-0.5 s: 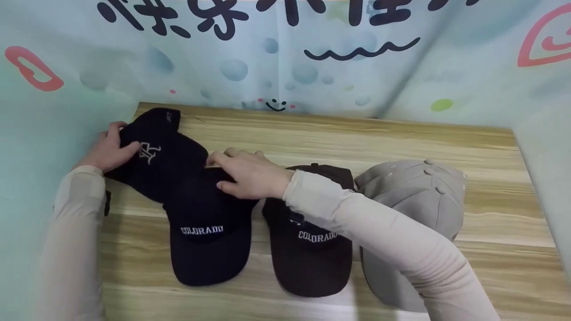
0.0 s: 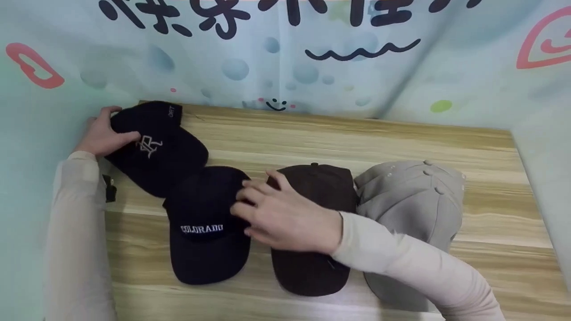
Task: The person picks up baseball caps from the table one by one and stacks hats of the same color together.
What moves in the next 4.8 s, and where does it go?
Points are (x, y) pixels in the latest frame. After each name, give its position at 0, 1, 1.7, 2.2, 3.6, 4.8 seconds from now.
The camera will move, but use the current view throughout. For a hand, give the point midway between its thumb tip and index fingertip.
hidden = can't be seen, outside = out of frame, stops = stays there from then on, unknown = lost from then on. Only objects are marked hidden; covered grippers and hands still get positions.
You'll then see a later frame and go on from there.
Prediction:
black cap with gothic R logo: (155, 148) hidden (161, 118) (153, 93) (156, 156) (218, 211)
navy COLORADO cap: (208, 224) (208, 224) (206, 218) (219, 203) (225, 208) hidden
right hand: (239, 214) (271, 239) (211, 265) (217, 249) (288, 247) (302, 244)

